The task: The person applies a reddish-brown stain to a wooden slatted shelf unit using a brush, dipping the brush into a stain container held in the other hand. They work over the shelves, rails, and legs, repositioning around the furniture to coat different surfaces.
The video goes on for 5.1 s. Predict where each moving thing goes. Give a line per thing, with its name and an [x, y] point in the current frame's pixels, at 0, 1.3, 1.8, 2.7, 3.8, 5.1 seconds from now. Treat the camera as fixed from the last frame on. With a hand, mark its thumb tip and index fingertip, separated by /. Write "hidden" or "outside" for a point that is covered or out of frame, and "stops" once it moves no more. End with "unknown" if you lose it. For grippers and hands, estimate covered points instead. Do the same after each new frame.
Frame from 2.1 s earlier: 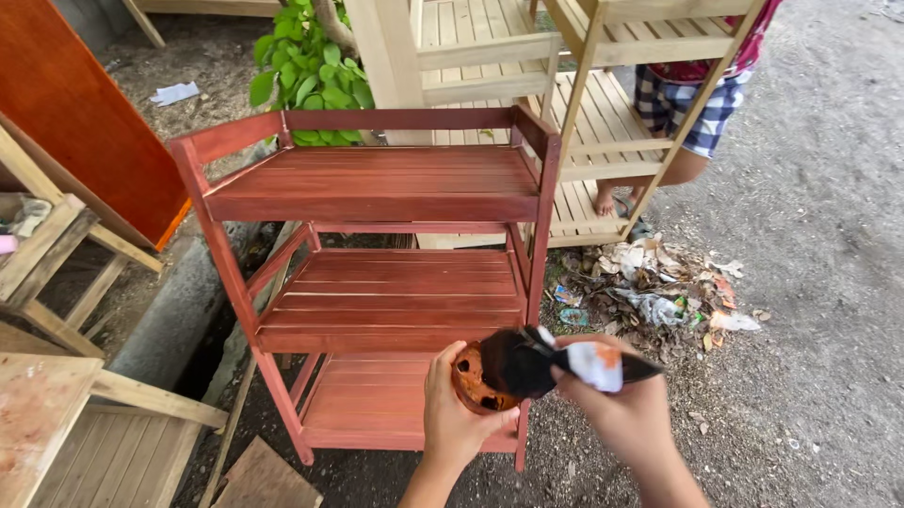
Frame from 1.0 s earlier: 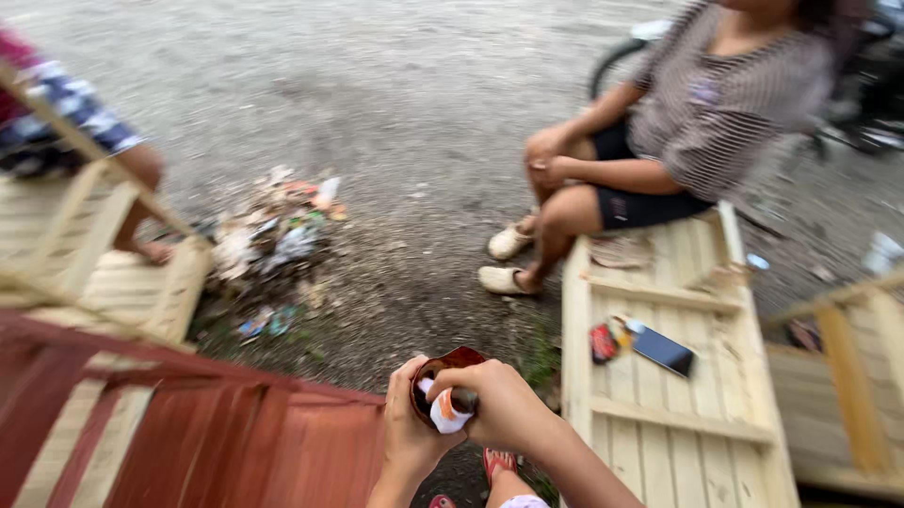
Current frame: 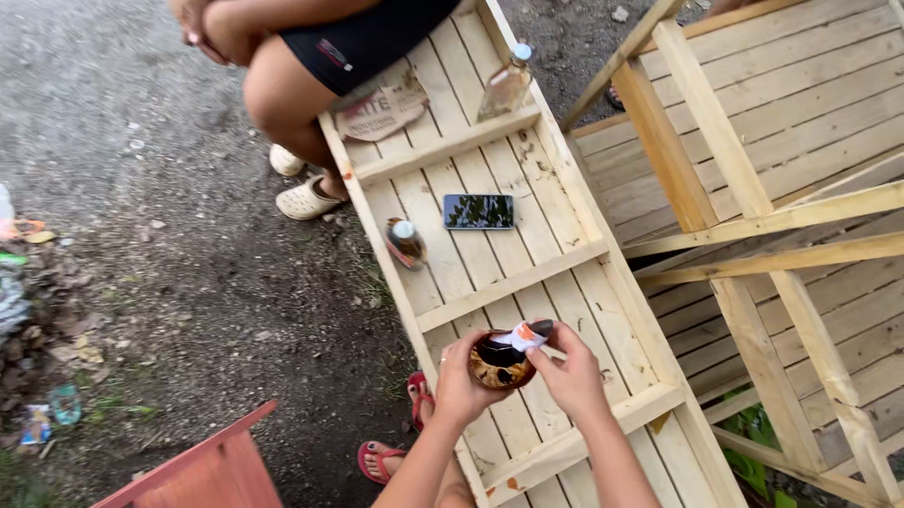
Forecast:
brush with white-wrapped handle: [520, 339] [524, 369] stops
glass stain bottle with red and blue label: [405, 244] [411, 274] [436, 319] [421, 403] [410, 412] [402, 408]
silver bottle cap: [404, 230] [411, 264] [449, 321] hidden [526, 387] [533, 391]
left hand: [513, 388]/[487, 329] [443, 291]/[377, 252] [460, 340]/[431, 281] [458, 422]/[461, 367] [441, 433]/[446, 375] [429, 419]/[443, 369]
right hand: [527, 347]/[535, 322] [549, 340]/[552, 325] [531, 323]/[528, 316] [496, 369]/[503, 410] [521, 402]/[530, 374] [527, 403]/[537, 378]

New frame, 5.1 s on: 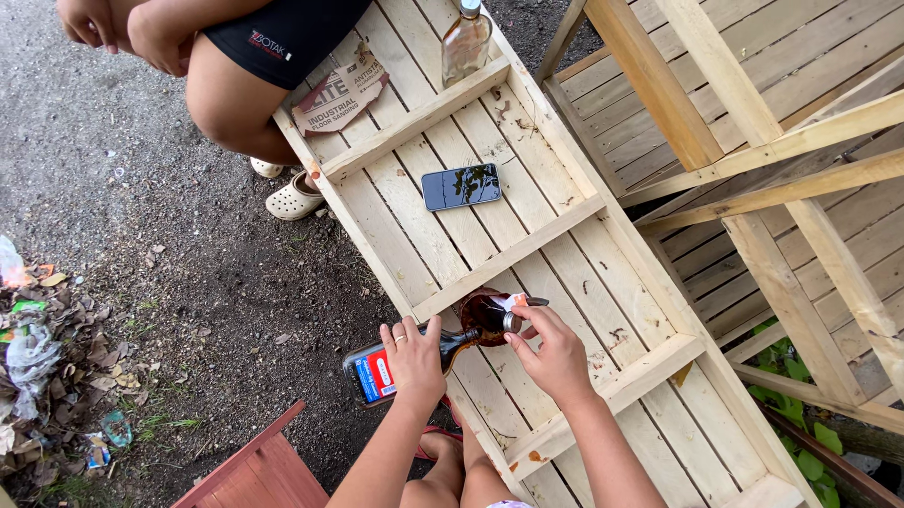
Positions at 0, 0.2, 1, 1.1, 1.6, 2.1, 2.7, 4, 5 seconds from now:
stain-coated plastic cup: [487, 315] [487, 315] [487, 315] [487, 315] [487, 315] [487, 315] [487, 315] [487, 315] [438, 341]
brush with white-wrapped handle: [508, 303] [508, 303] [508, 303] [508, 303] [508, 303] [508, 303] [508, 303] [508, 303] [469, 311]
glass stain bottle with red and blue label: [403, 364] [401, 363] [404, 363] [403, 364] [405, 365] [405, 362] [413, 288] [402, 272] [402, 272]
silver bottle cap: [511, 322] [511, 321] [514, 322] [511, 325] [499, 339] [468, 336] hidden [396, 269] [396, 269]
left hand: [425, 369]/[431, 319] [424, 367]/[431, 319] [426, 370]/[432, 318] [426, 372]/[431, 319] [428, 376]/[431, 320] [429, 379]/[428, 318] [450, 314]/[427, 250] [425, 319]/[385, 293] [440, 384]/[392, 337]
right hand: [509, 335]/[515, 309] [509, 334]/[513, 308] [512, 338]/[517, 312] [508, 340]/[513, 315] [495, 353]/[490, 326] [476, 343]/[467, 321] [443, 260]/[482, 272] [516, 349]/[518, 356] [476, 349]/[472, 324]

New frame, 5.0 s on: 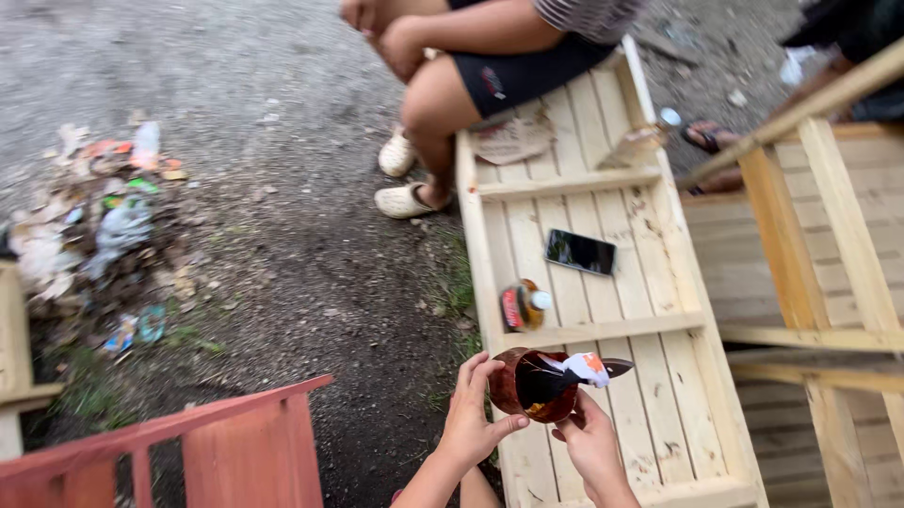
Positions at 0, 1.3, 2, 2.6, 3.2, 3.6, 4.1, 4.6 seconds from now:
stain-coated plastic cup: [533, 385] outside outside outside outside outside outside outside
brush with white-wrapped handle: [576, 371] outside outside outside outside hidden hidden hidden
left hand: [528, 424]/[500, 363] outside outside outside outside outside outside outside
right hand: [555, 409]/[556, 385] outside outside outside outside outside outside outside

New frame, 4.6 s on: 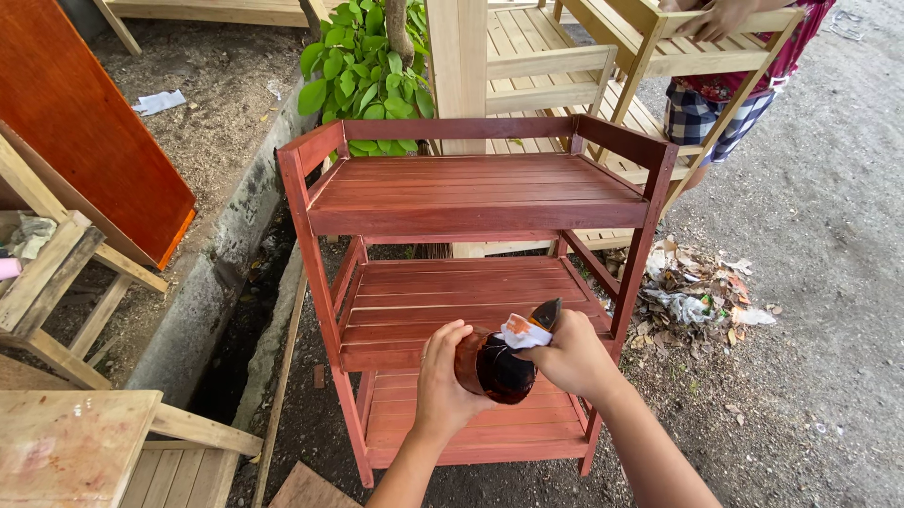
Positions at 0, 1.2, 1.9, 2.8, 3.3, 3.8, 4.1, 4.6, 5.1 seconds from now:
stain-coated plastic cup: [489, 365] [495, 357] [500, 369] [459, 349] [452, 340] [425, 311] [402, 286] [367, 266] [371, 275]
brush with white-wrapped handle: [520, 339] [557, 348] [534, 350] [546, 356] [560, 329] [511, 295] [486, 266] [443, 242] [392, 243]
left hand: [502, 395]/[468, 328] [504, 393]/[475, 323] [505, 399]/[483, 333] [485, 379]/[451, 336] [479, 354]/[436, 332] [451, 315]/[409, 307] [424, 297]/[391, 282] [388, 273]/[362, 256] [390, 288]/[366, 267]
right hand: [522, 352]/[535, 345] [551, 358]/[553, 335] [532, 363]/[531, 347] [556, 359]/[542, 355] [565, 323]/[559, 324] [507, 293]/[504, 294] [480, 263]/[488, 251] [432, 245]/[433, 231] [385, 244]/[381, 227]

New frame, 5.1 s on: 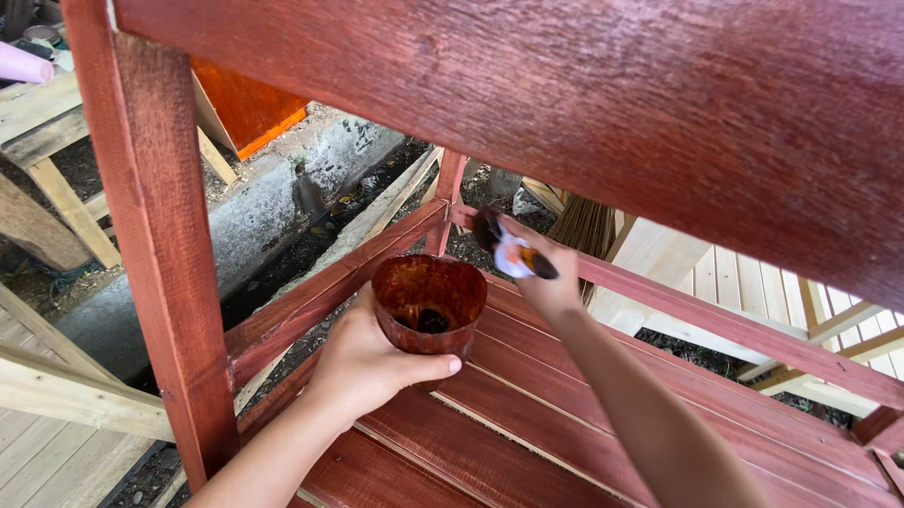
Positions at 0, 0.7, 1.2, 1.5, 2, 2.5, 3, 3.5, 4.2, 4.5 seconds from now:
stain-coated plastic cup: [428, 308] [443, 323] [501, 335] [592, 382] [644, 467] [602, 432] [628, 460] [474, 351] [436, 354] [423, 341]
brush with white-wrapped handle: [510, 250] [483, 244] [755, 384] hidden hidden hidden hidden [555, 300] [529, 275] [443, 267]
left hand: [457, 366]/[428, 282] [465, 383]/[433, 291] [519, 401]/[498, 311] [619, 420]/[617, 387] [674, 485]/[648, 460] [639, 448]/[599, 421] [654, 465]/[614, 450] [504, 424]/[479, 327] [452, 420]/[415, 321] [441, 399]/[391, 317]
right hand: [495, 245]/[501, 209] [469, 241]/[474, 197] [813, 342]/[788, 315] [896, 415]/[901, 377] outside [766, 362]/[754, 340] [856, 395]/[848, 374] [546, 266]/[556, 252] [516, 264]/[519, 231] [456, 278]/[417, 260]

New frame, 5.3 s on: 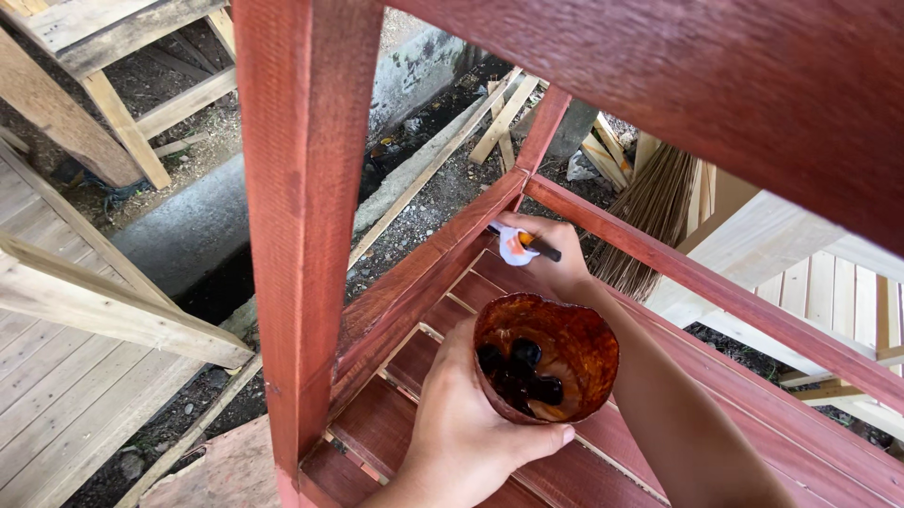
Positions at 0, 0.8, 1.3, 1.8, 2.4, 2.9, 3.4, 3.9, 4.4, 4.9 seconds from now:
stain-coated plastic cup: [545, 360] outside outside hidden hidden hidden hidden outside outside outside
brush with white-wrapped handle: [518, 243] [798, 478] outside hidden hidden hidden outside outside outside outside
left hand: [567, 433]/[523, 325] outside/[578, 432] outside unknown
right hand: [494, 245]/[491, 217] [798, 461]/[773, 440] outside unknown

